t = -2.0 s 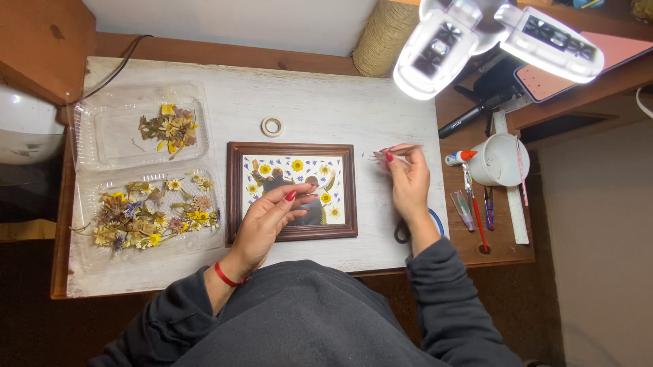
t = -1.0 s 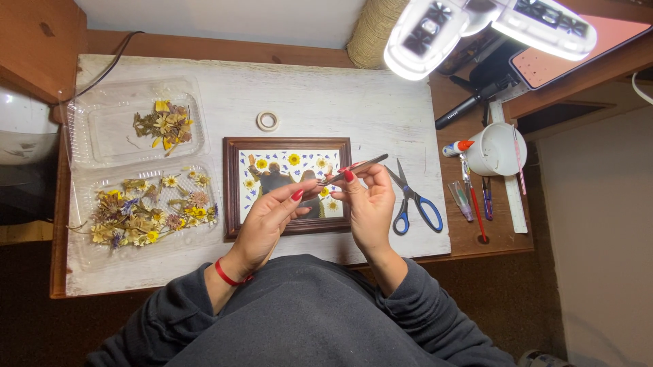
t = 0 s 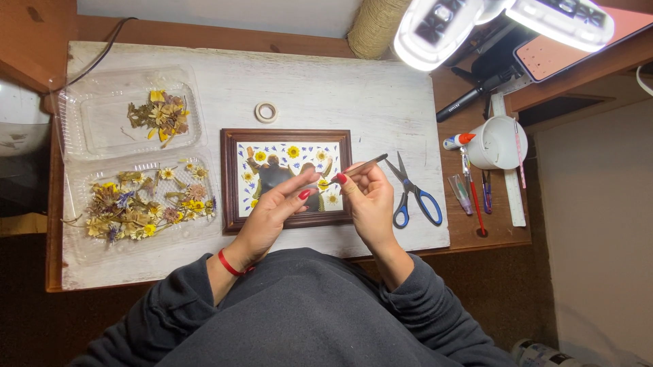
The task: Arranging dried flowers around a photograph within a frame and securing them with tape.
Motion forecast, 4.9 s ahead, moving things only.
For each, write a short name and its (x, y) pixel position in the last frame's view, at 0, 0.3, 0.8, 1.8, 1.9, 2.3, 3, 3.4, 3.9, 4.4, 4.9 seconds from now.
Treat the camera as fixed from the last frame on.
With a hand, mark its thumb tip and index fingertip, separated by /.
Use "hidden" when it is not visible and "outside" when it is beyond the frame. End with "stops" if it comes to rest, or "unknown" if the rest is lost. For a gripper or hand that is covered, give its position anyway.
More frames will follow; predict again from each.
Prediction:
metal tweezers: (358, 168) (367, 193) (366, 201) (366, 201) (366, 201) (365, 201) (364, 201) (396, 170) (390, 126) (390, 125) (360, 217)
left hand: (303, 192)/(313, 169) (302, 208)/(306, 203) (318, 225)/(327, 212) (322, 228)/(330, 209) (322, 228)/(329, 209) (324, 229)/(329, 210) (323, 229)/(327, 210) (327, 222)/(330, 199) (365, 176)/(359, 147) (329, 165)/(331, 156) (326, 169)/(340, 175)
right hand: (342, 176)/(346, 174) (355, 196)/(362, 192) (354, 204)/(363, 199) (354, 203)/(363, 198) (355, 204)/(363, 198) (354, 203)/(361, 198) (353, 204)/(358, 199) (387, 171)/(390, 167) (381, 132)/(380, 130) (382, 129)/(383, 129) (357, 207)/(355, 201)

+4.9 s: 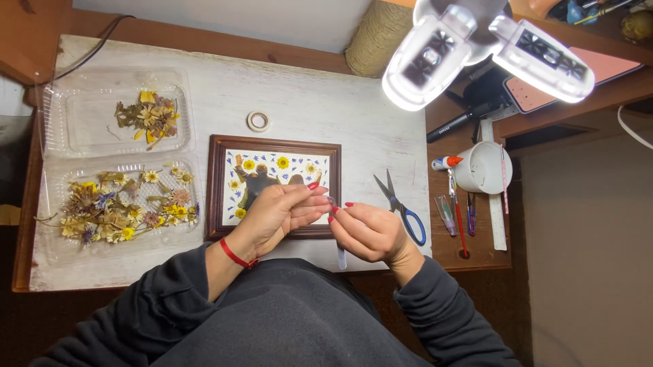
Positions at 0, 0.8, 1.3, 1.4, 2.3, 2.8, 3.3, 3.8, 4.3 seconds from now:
metal tweezers: (339, 236) (366, 233) (371, 221) (371, 221) (351, 215) stops
left hand: (308, 185)/(323, 191) (315, 209)/(326, 200) (320, 214)/(330, 202) (321, 215)/(331, 203) (307, 239)/(312, 223) stops
right hand: (336, 226)/(334, 220) (353, 227)/(360, 221) (359, 220)/(361, 213) (357, 221)/(359, 215) (341, 218)/(353, 211) (339, 217)/(352, 211) (339, 218)/(350, 213) (343, 217)/(353, 211) (339, 217)/(348, 212)

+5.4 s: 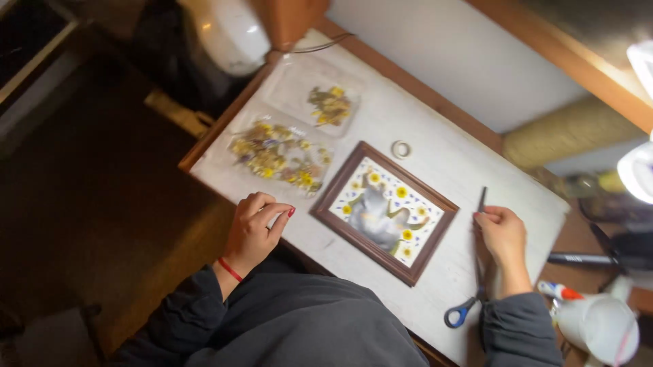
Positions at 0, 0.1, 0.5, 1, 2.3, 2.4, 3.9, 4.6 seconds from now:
wooden picture frame with photo and flowers: (386, 212) (386, 212) (386, 212) (386, 212) (386, 212) (386, 212) (424, 187) (425, 185)
metal tweezers: (481, 207) (474, 203) (473, 192) (476, 190) (473, 199) (471, 203) (504, 200) (504, 200)
left hand: (289, 214)/(288, 210) (267, 213)/(264, 210) (253, 188)/(250, 179) (297, 159)/(300, 156) (274, 119)/(280, 111) (302, 133)/(315, 126) (396, 117)/(406, 124) (389, 113)/(407, 121)
right hand: (477, 216)/(485, 212) (472, 212)/(477, 210) (469, 201)/(476, 202) (470, 199)/(478, 204) (470, 214)/(479, 213) (473, 215)/(483, 215) (500, 235)/(504, 226) (500, 229)/(503, 222)

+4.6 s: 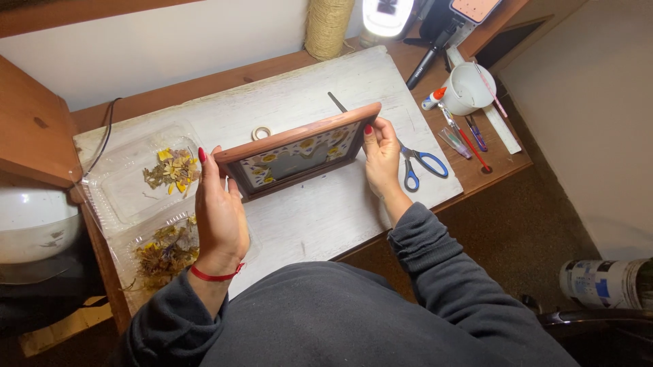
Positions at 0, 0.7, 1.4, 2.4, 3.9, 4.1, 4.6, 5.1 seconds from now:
wooden picture frame with photo and flowers: (297, 155) (294, 144) (240, 145) (228, 151) (156, 203) stops
metal tweezers: (344, 109) (344, 109) (344, 109) (332, 99) (318, 168) (320, 168) (336, 144) (341, 146)
tiny blue petal: hidden hidden hidden hidden (311, 183) (312, 182) (324, 157) (332, 157)
left hand: (200, 161)/(224, 143) (219, 163)/(230, 154) (167, 163)/(182, 158) (168, 168)/(183, 161) (82, 239)/(97, 222) stops
right hand: (366, 127)/(362, 120) (366, 108)/(362, 104) (349, 125)/(358, 112) (344, 113)/(349, 115) (330, 172)/(329, 168) (329, 174)/(329, 169) (343, 149)/(344, 145) (350, 153)/(350, 148)

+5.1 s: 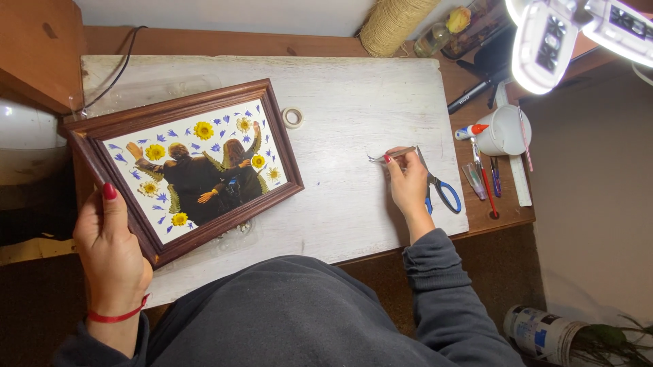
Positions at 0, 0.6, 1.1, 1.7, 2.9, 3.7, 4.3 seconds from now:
wooden picture frame with photo and flowers: (193, 169) (190, 174) (183, 175) (185, 175) (172, 180) (225, 182) (321, 203)
metal tweezers: (394, 154) (395, 153) (343, 174) (341, 175) (329, 177) (391, 158) (431, 157)
tiny blue petal: (317, 182) (317, 182) (317, 182) (317, 182) (310, 183) (367, 161) (382, 160)
left hand: (109, 190)/(123, 174) (109, 192)/(123, 176) (100, 195)/(116, 177) (105, 193)/(121, 178) (94, 198)/(113, 185) (149, 189)/(166, 184) (266, 196)/(277, 198)
right hand: (388, 158)/(390, 153) (390, 157)/(388, 154) (337, 177)/(339, 175) (334, 178)/(337, 178) (327, 181)/(325, 175) (387, 160)/(385, 158) (419, 161)/(416, 160)

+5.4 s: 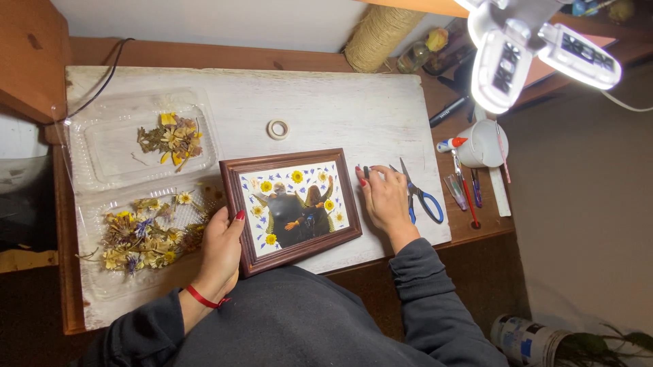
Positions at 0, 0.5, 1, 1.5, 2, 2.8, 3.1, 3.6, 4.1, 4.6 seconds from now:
wooden picture frame with photo and flowers: (292, 210) (301, 207) (305, 197) stops
metal tweezers: (366, 177) (382, 159) hidden hidden hidden hidden hidden (484, 313) (404, 156) (394, 153)
left hand: (239, 214)/(249, 206) (251, 211)/(260, 204) (269, 193)/(246, 180) (261, 194)/(241, 183) (254, 193)/(250, 182) (189, 206)/(161, 172) (193, 212)/(166, 177) (197, 225)/(175, 185) (185, 214)/(170, 184) (200, 203)/(187, 177)
right hand: (364, 181)/(365, 175) (379, 162)/(378, 160) (435, 196)/(421, 200) unknown

